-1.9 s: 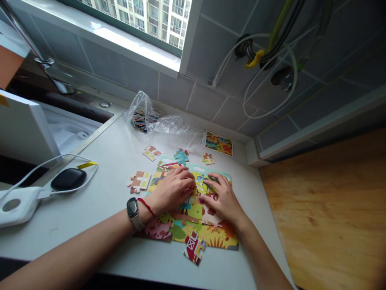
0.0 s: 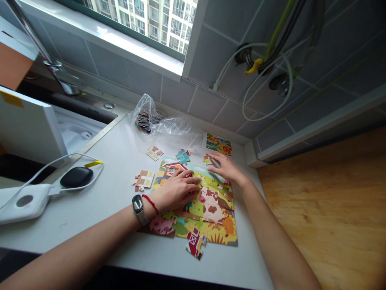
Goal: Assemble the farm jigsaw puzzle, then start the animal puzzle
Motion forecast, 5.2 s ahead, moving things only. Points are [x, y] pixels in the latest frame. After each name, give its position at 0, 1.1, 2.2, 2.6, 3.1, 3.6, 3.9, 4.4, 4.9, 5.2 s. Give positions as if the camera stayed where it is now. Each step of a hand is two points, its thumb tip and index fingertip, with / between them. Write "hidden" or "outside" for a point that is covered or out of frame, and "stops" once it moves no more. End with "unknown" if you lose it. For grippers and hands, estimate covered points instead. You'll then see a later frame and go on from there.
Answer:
brown and green puzzle piece: [208, 160] [233, 207] hidden hidden [243, 218] [246, 216] stops
green puzzle piece with white fence: hidden [227, 208] [233, 220] [231, 218] [232, 221] [234, 227] [233, 233] [231, 232] [231, 235] [231, 240]
right hand: [208, 168]/[206, 157] [233, 212]/[231, 212] [236, 216]/[232, 213] [234, 214]/[231, 211] [237, 218]/[234, 206] [239, 223]/[230, 216] [233, 222]/[224, 214] [233, 244]/[228, 223] [230, 240]/[229, 223] [227, 234]/[237, 238]

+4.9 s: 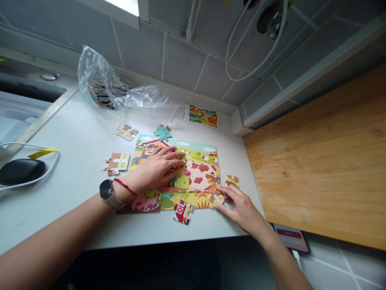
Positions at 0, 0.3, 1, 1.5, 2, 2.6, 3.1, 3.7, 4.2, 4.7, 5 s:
green puzzle piece with white fence: [217, 199] [218, 203] [217, 203] [214, 206] [202, 203] [188, 205] [188, 209] [187, 201] stops
red barn puzzle piece: [183, 212] [183, 212] [183, 212] [183, 212] [183, 212] [183, 212] [183, 212] [178, 217] [174, 221] [168, 229] [164, 232]
left hand: [180, 171]/[184, 166] [181, 171]/[185, 166] [180, 171]/[185, 166] [181, 171]/[185, 166] [181, 171]/[185, 166] [182, 173]/[185, 166] [177, 178]/[185, 170] [171, 248]/[185, 239] [163, 254]/[178, 244] [161, 260]/[174, 249] [156, 263]/[169, 250]
right hand: [216, 204]/[216, 189] [213, 199]/[223, 201] [219, 213]/[217, 195] [214, 213]/[214, 197] [201, 210]/[199, 192] [188, 212]/[186, 193] [187, 216]/[187, 199] [188, 207]/[187, 196] [189, 207]/[187, 200] [189, 207]/[186, 200] [189, 204]/[185, 192]

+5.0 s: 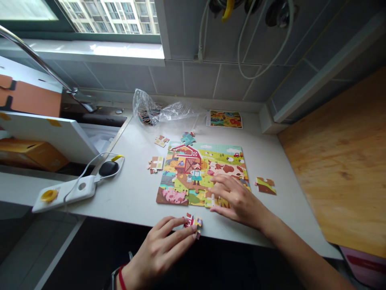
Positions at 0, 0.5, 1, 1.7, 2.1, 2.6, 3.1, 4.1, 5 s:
red barn puzzle piece: [192, 224] [186, 200] [193, 200] [192, 202] [174, 165] [173, 167] [174, 160] [177, 161] [178, 161]
left hand: [184, 243]/[195, 237] [178, 213]/[189, 209] [189, 210]/[196, 205] [187, 204]/[188, 191] [168, 170]/[172, 162] [170, 172]/[176, 161] [166, 166]/[175, 159] [164, 170]/[174, 171] [163, 169]/[171, 165]
right hand: [213, 201]/[209, 190] [212, 212]/[203, 179] [212, 210]/[202, 179] [215, 185]/[209, 173] [220, 182]/[211, 173] [224, 177]/[215, 171] [245, 152]/[238, 155] [230, 157]/[232, 160] [230, 157]/[232, 159]

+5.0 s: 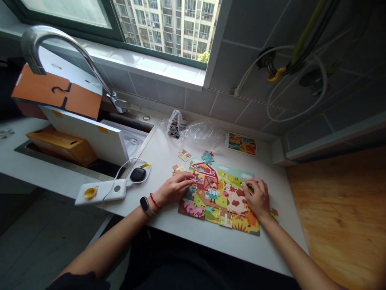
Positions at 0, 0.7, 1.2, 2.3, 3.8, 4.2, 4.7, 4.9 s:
teal farmer puzzle piece: [207, 157] [207, 157] [207, 157] [207, 157] [212, 155] [211, 167] [207, 187] [210, 186]
left hand: [187, 185]/[196, 184] [192, 175]/[197, 176] [192, 177]/[196, 177] [185, 164]/[191, 163] [183, 164]/[188, 166] [185, 167]/[189, 167] [190, 179]/[193, 173] [189, 186]/[194, 175]
right hand: [244, 183]/[245, 185] [243, 183]/[241, 176] [243, 183]/[241, 176] [243, 183]/[241, 175] [206, 157]/[211, 153] [207, 167]/[210, 164] [200, 187]/[201, 179] [205, 182]/[202, 178]

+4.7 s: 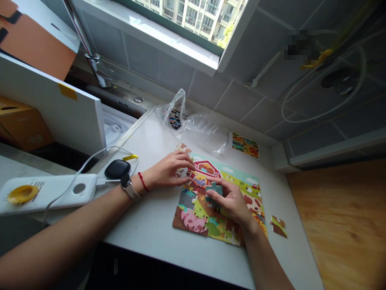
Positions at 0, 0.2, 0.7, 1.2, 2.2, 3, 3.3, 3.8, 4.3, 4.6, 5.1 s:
yellow-green puzzle piece with sheep: hidden hidden hidden hidden [202, 173] [201, 190] [203, 191] [207, 192] [193, 195] stops
left hand: [192, 180]/[195, 173] [189, 190]/[195, 175] [186, 197]/[188, 179] [185, 194]/[193, 179] [187, 190]/[194, 179] [187, 183]/[194, 178] [184, 190]/[194, 179] [179, 209]/[197, 178] [180, 209]/[197, 178] [180, 207]/[196, 178] [184, 205]/[196, 179]
right hand: [206, 191]/[205, 181] [211, 185]/[206, 181] [202, 191]/[197, 183] [206, 187]/[202, 179] [216, 184]/[211, 182] [205, 190]/[202, 179] [204, 196]/[199, 182] [206, 191]/[205, 186] [192, 200]/[191, 185] [190, 200]/[188, 189] [209, 187]/[202, 182]

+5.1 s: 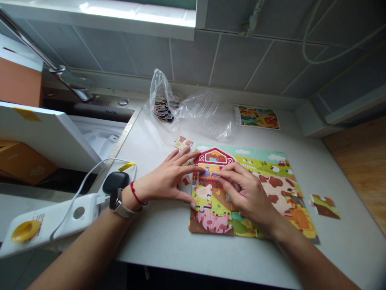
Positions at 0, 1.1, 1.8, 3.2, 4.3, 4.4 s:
brown puzzle piece with white fence: [183, 175] [183, 175] [183, 175] [182, 175] [229, 173] [239, 168]
left hand: [196, 205]/[205, 171] [198, 180]/[201, 167] [193, 227]/[200, 207] [178, 184]/[175, 174] [237, 190]/[231, 167] [249, 185]/[245, 161]
right hand: [220, 179]/[211, 174] [206, 204]/[204, 197] [202, 200]/[199, 194] [202, 202]/[200, 207] [226, 179]/[217, 175] [237, 174]/[230, 170]

